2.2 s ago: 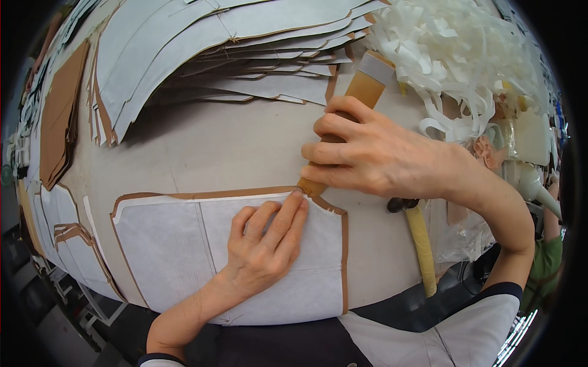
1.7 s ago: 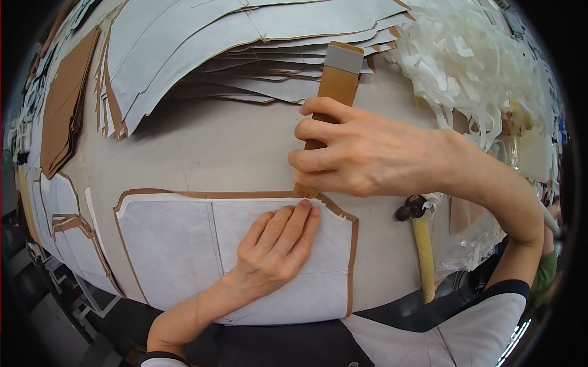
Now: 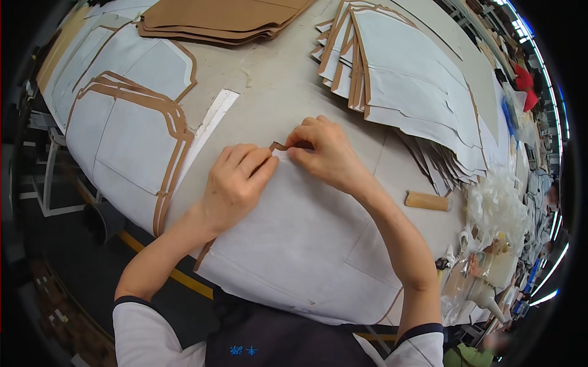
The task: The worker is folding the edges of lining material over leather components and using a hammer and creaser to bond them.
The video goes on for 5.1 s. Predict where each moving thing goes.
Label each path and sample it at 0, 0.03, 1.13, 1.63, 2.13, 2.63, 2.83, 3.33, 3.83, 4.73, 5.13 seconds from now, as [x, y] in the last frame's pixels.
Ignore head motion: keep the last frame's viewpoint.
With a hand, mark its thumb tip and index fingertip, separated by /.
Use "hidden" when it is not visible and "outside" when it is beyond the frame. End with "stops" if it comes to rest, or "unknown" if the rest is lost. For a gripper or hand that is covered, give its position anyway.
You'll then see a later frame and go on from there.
brown leather panel with white lining: [299, 239] [298, 238] [302, 231] [308, 232] [311, 234] [327, 233] [331, 238] [326, 239] stops
left hand: [264, 169]/[272, 154] [263, 172]/[272, 159] [262, 176]/[272, 158] [261, 177]/[279, 148] [257, 178]/[274, 152] [264, 181]/[289, 167] [308, 203]/[333, 192] [307, 165]/[321, 142] [300, 158]/[315, 154] [295, 158]/[317, 154] [299, 160]/[321, 156]
right hand: [293, 149]/[292, 147] [291, 151]/[290, 149] [298, 163]/[282, 154] [303, 158]/[292, 147] [301, 168]/[287, 158] [417, 200]/[419, 181] [414, 210]/[420, 187] [331, 173]/[337, 163] [326, 182]/[327, 162] [381, 212]/[381, 193] [372, 206]/[369, 189]

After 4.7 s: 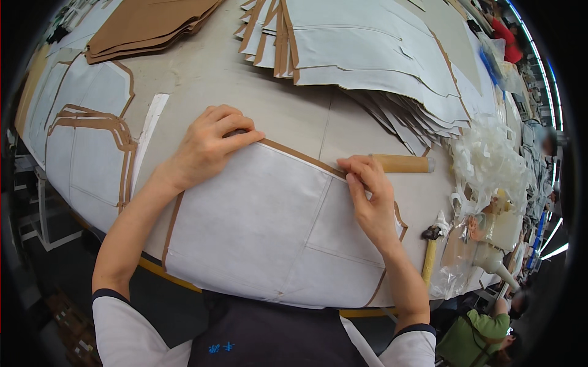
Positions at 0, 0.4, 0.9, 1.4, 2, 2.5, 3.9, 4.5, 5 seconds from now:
flat bamboo creaser: [401, 163] [401, 163] [401, 163] [401, 163] [401, 163] [401, 163] [398, 172] [337, 170] [339, 127]
left hand: [236, 142]/[257, 134] [241, 144]/[260, 135] [287, 174]/[318, 159] [281, 174]/[317, 163] [281, 172]/[318, 169] [282, 174]/[316, 172] [226, 162]/[231, 140] [248, 184]/[250, 157] [248, 183]/[251, 155]
right hand: [346, 185]/[341, 163] [334, 179]/[324, 160] [340, 187]/[337, 170] [336, 193]/[336, 171] [335, 192]/[335, 172] [337, 194]/[335, 171] [405, 181]/[402, 160] [337, 170]/[329, 135] [318, 152]/[296, 129]

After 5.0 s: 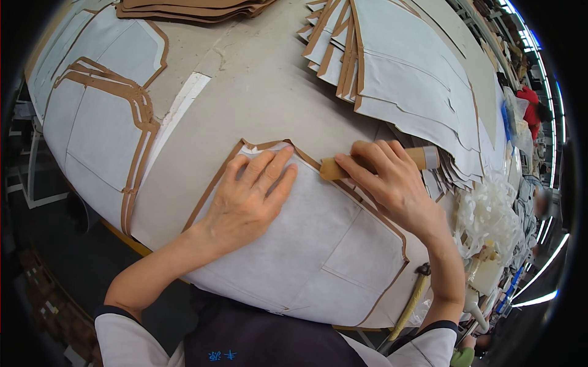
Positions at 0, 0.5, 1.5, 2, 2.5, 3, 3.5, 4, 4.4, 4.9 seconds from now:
flat bamboo creaser: [381, 163] [364, 127] [330, 87] [298, 82] [367, 88] [434, 221] [437, 229] stops
yellow-handled hammer: [413, 299] [413, 299] [413, 299] [413, 299] [413, 299] [415, 299] [417, 298] [328, 232] [312, 227] [324, 223]
left hand: [275, 194]/[288, 168] [273, 196]/[290, 172] [276, 195]/[289, 174] [276, 192]/[284, 175] [276, 187]/[277, 161] [269, 181]/[273, 155] [255, 201]/[259, 175] [260, 205]/[265, 189] stops
right hand: [356, 182]/[344, 155] [347, 164]/[327, 146] [317, 141]/[302, 135] [297, 145]/[298, 143] [330, 128]/[312, 106] [426, 220]/[435, 206] [414, 277]/[425, 273] [302, 197]/[310, 157] [288, 198]/[288, 157] [299, 189]/[312, 147]

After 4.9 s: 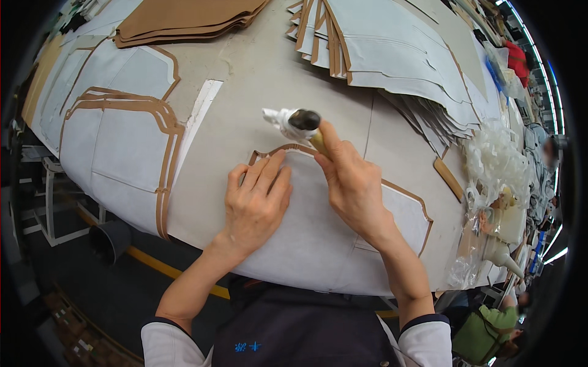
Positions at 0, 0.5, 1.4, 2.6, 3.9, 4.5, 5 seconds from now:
yellow-handled hammer: [342, 169] [348, 179] [444, 244] [436, 243] [439, 235] [444, 217] [442, 211]
left hand: [283, 188]/[286, 169] [284, 192]/[286, 173] [313, 190]/[324, 171] [388, 230]/[410, 216] [380, 234]/[398, 220] [348, 203]/[362, 184] [348, 203]/[364, 182]
right hand: [315, 159]/[318, 119] [322, 173]/[323, 132] [435, 237]/[446, 221] [415, 233]/[434, 209] [415, 226]/[432, 199] [430, 207]/[438, 189] [369, 214]/[373, 188]

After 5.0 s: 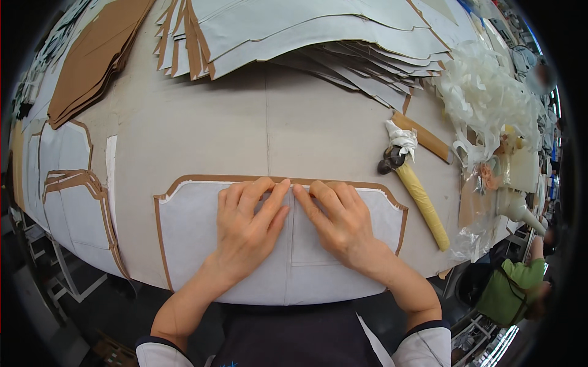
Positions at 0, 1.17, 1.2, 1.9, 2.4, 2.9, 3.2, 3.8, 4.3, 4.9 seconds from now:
yellow-handled hammer: [415, 191] [428, 193] [431, 192] [359, 210] [354, 207] [443, 216] [450, 216] stops
brown leather panel with white lining: [280, 240] [279, 238] [278, 239] [272, 246] [269, 252] [272, 277] [277, 262] outside [237, 256] [232, 243]
left hand: [281, 208]/[287, 182] [278, 212]/[290, 185] [278, 211]/[291, 185] [283, 207]/[288, 189] [281, 214]/[286, 196] [184, 190]/[170, 165] [193, 188]/[188, 173] unknown
right hand: [312, 214]/[303, 185] [412, 184]/[420, 160] [412, 183]/[421, 158] [323, 202]/[324, 157] [322, 201]/[317, 163] [433, 204]/[445, 188] [401, 196]/[415, 175] [462, 303]/[466, 331] [347, 275]/[337, 273] [349, 278]/[334, 277]

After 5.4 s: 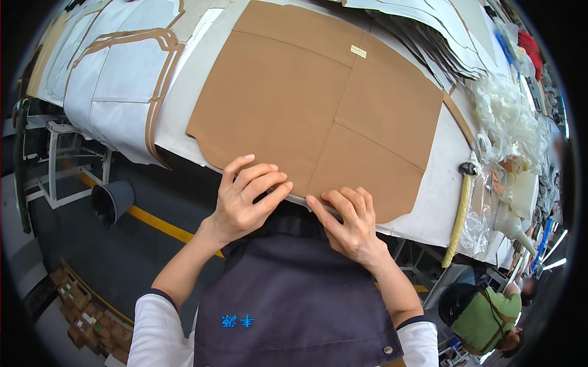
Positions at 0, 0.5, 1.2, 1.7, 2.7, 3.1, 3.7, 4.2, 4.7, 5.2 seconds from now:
brown leather panel with white lining: [322, 110] [318, 112] [322, 115] [301, 93] outside stops
brown leather panel with white lining: [427, 11] [427, 11] [427, 11] [427, 11] [427, 11] [427, 11] [427, 11] outside hidden [358, 125]
left hand: [277, 191]/[288, 185] [275, 185]/[285, 176] [171, 167]/[185, 145] [159, 69]/[168, 39] outside [122, 8]/[118, 9] [309, 0]/outside [311, 8]/[319, 8] [299, 11]/[311, 13] [228, 31]/[260, 44]
right hand: [326, 216]/[311, 198] [319, 214]/[307, 199] [365, 220]/[380, 199] [468, 209]/[487, 188] outside outside [371, 17]/[379, 2] [381, 13]/[376, 0] unknown

